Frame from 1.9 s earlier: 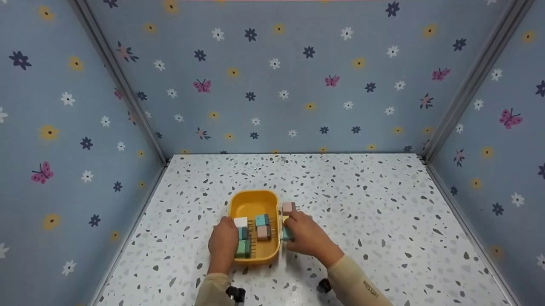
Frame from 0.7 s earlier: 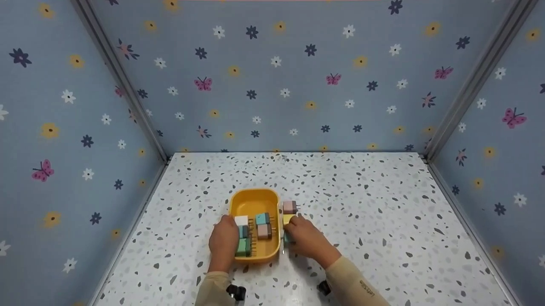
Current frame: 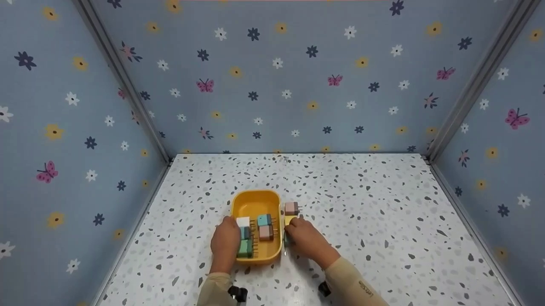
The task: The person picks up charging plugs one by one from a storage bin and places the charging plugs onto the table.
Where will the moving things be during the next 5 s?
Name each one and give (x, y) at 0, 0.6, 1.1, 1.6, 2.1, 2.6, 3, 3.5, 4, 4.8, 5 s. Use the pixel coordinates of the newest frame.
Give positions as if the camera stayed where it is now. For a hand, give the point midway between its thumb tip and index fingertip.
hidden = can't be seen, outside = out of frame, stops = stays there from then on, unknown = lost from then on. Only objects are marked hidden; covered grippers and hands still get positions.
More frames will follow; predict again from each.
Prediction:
right hand: (281, 232) (280, 230) (281, 229) (280, 230) (281, 231) (279, 226) (279, 222) (275, 224) (270, 223) (261, 226) (258, 226)

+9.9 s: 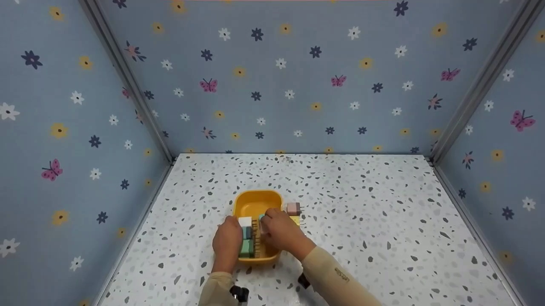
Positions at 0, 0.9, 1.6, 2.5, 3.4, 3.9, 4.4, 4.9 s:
pink charging plug: (265, 230) (266, 226) (274, 222) hidden hidden hidden hidden hidden
right hand: (257, 225) (261, 222) (270, 216) (279, 212) (287, 210) (294, 210) (299, 207) (304, 205)

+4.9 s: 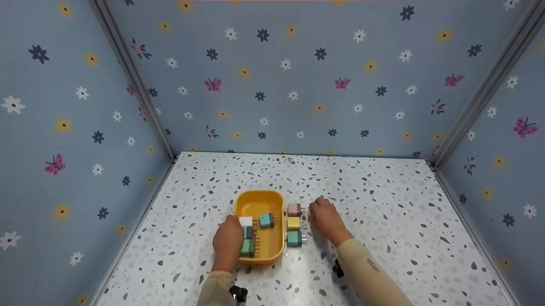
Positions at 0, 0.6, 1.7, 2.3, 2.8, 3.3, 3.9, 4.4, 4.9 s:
right hand: (305, 206) (304, 205) (299, 202) (291, 207) (278, 211) (265, 221) (255, 230) (250, 238) (245, 240)

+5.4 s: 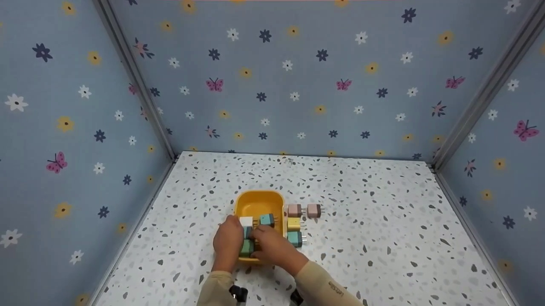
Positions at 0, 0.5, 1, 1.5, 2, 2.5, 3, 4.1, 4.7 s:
green charging plug: (248, 247) (248, 247) (250, 247) (255, 244) (261, 238) (268, 232) (276, 228) (292, 223) (299, 222)
right hand: (243, 242) (243, 244) (247, 243) (250, 241) (257, 235) (266, 228) (273, 224) (287, 218) (295, 217)

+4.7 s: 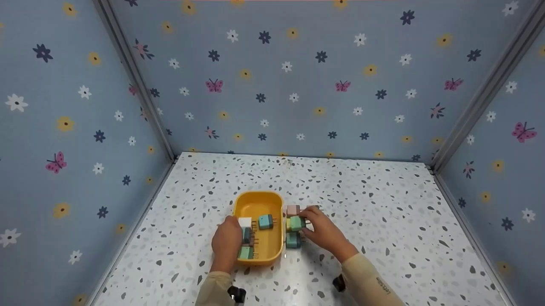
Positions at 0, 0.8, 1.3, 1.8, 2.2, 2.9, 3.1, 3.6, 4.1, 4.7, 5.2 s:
green charging plug: (297, 223) (306, 222) (309, 223) (311, 223) (312, 223) (313, 224) (313, 224) (312, 223) (312, 223) hidden hidden
right hand: (293, 218) (303, 218) (305, 218) (307, 217) (307, 217) (310, 217) (310, 217) (308, 213) (303, 209) (290, 207) (277, 208)

